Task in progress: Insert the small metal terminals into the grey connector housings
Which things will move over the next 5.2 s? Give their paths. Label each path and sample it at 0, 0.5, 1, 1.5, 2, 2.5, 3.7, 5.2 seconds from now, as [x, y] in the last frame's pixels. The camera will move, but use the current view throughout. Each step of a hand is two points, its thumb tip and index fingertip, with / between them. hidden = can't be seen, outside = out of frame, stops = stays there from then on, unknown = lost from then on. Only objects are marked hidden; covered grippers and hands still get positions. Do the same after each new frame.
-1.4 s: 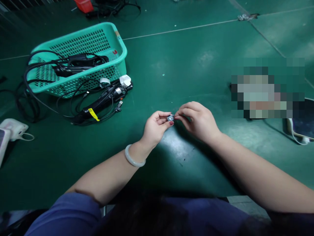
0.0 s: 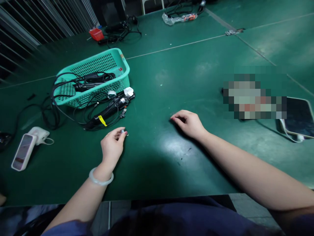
grey connector housing: [123, 132] [145, 120] [159, 115] [162, 118] [165, 119] [168, 120] [169, 121] [163, 118]
left hand: [126, 132]/[125, 128] [148, 120]/[149, 117] [159, 113]/[162, 111] [161, 116]/[161, 113] [169, 120]/[165, 116] [172, 122]/[171, 114] [174, 125]/[172, 114] [164, 117]/[166, 113]
right hand: [173, 118]/[171, 120] [172, 120]/[170, 122] [170, 124]/[168, 125] [171, 119]/[170, 119] [172, 119]/[173, 114] [172, 118]/[173, 110] [172, 118]/[173, 111] [174, 119]/[172, 123]

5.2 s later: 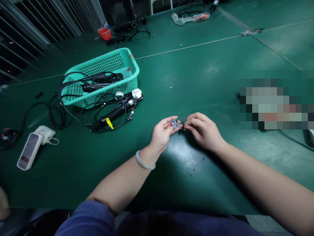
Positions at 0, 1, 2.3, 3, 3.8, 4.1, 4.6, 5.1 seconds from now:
grey connector housing: [175, 123] [181, 127] [184, 130] [170, 119] [174, 121] [175, 122] [179, 124] [180, 125]
left hand: [175, 123]/[177, 118] [187, 130]/[182, 123] [187, 129]/[188, 126] [169, 119]/[168, 116] [177, 123]/[172, 118] [178, 124]/[174, 118] [182, 128]/[176, 122] [183, 129]/[178, 123]
right hand: [187, 125]/[184, 129] [186, 125]/[185, 127] [187, 128]/[186, 134] [179, 133]/[178, 134] [181, 128]/[180, 129] [182, 124]/[182, 127] [188, 121]/[184, 119] [188, 123]/[187, 122]

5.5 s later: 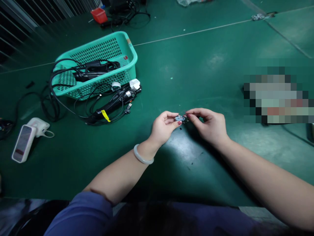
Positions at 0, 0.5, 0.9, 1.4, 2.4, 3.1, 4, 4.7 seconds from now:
grey connector housing: [180, 119] [180, 119] [180, 119] [179, 119] [179, 120] [180, 121] [176, 116] [172, 115]
left hand: [182, 122]/[177, 116] [182, 122]/[178, 115] [184, 122]/[179, 115] [184, 122]/[179, 116] [183, 122]/[179, 115] [186, 124]/[179, 118] [177, 119]/[174, 113] [173, 117]/[171, 112]
right hand: [188, 115]/[186, 114] [190, 115]/[187, 118] [186, 117]/[186, 119] [186, 118]/[184, 119] [185, 119]/[184, 120] [190, 120]/[186, 124] [196, 124]/[194, 121] [232, 96]/[223, 92]

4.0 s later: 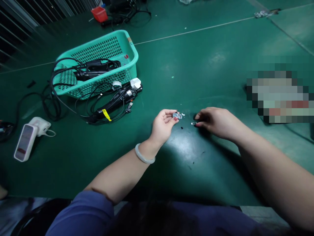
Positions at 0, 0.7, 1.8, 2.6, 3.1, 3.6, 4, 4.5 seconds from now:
flat rectangular metal terminal: [193, 124] [193, 124] hidden [193, 123] [185, 121] [186, 118] stops
left hand: [178, 118]/[176, 113] [174, 116]/[172, 111] [180, 118]/[179, 110] [172, 111]/[174, 109] [178, 116]/[174, 110] [181, 118]/[176, 112] [186, 120]/[178, 115] [186, 122]/[180, 115]
right hand: [197, 123]/[196, 120] [234, 95]/[224, 91] [191, 110]/[187, 114] [194, 119]/[194, 117] [186, 123]/[184, 121] [188, 118]/[184, 118] [189, 119]/[184, 118] [188, 117]/[187, 117]

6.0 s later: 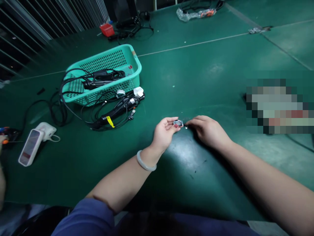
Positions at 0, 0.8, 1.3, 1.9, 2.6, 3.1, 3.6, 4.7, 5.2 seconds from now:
grey connector housing: [178, 123] [179, 122] [177, 123] [178, 122] [182, 126] [179, 123] [143, 126] [133, 137] [154, 128]
left hand: [181, 123]/[178, 118] [180, 124]/[178, 118] [180, 123]/[178, 117] [180, 124]/[178, 117] [186, 129]/[181, 122] [182, 124]/[179, 118] [141, 124]/[142, 120] [130, 136]/[133, 133] [157, 127]/[158, 125]
right hand: [192, 124]/[184, 125] [188, 122]/[184, 124] [184, 125]/[182, 125] [189, 123]/[188, 125] [188, 123]/[185, 125] [191, 119]/[185, 120] stops

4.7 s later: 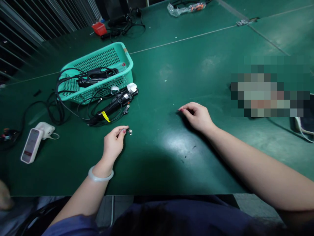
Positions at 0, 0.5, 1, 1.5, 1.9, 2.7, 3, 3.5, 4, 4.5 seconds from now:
grey connector housing: [129, 130] [147, 121] [162, 116] [166, 117] [169, 118] [170, 119] [170, 119] [170, 119] [168, 118] [163, 115]
left hand: [125, 130]/[128, 127] [150, 120]/[150, 119] [160, 112]/[161, 111] [168, 118]/[168, 112] [173, 122]/[171, 113] [174, 124]/[172, 111] [174, 124]/[172, 112] [173, 122]/[172, 113] [172, 120]/[169, 114] [165, 115]/[163, 112]
right hand: [182, 109]/[179, 112] [181, 110]/[178, 112] [174, 118]/[173, 115] [177, 116]/[175, 117] [176, 114]/[174, 114] [175, 117]/[172, 116] [174, 118]/[171, 117] [173, 118]/[172, 118] [176, 114]/[174, 116] [180, 119]/[177, 121]

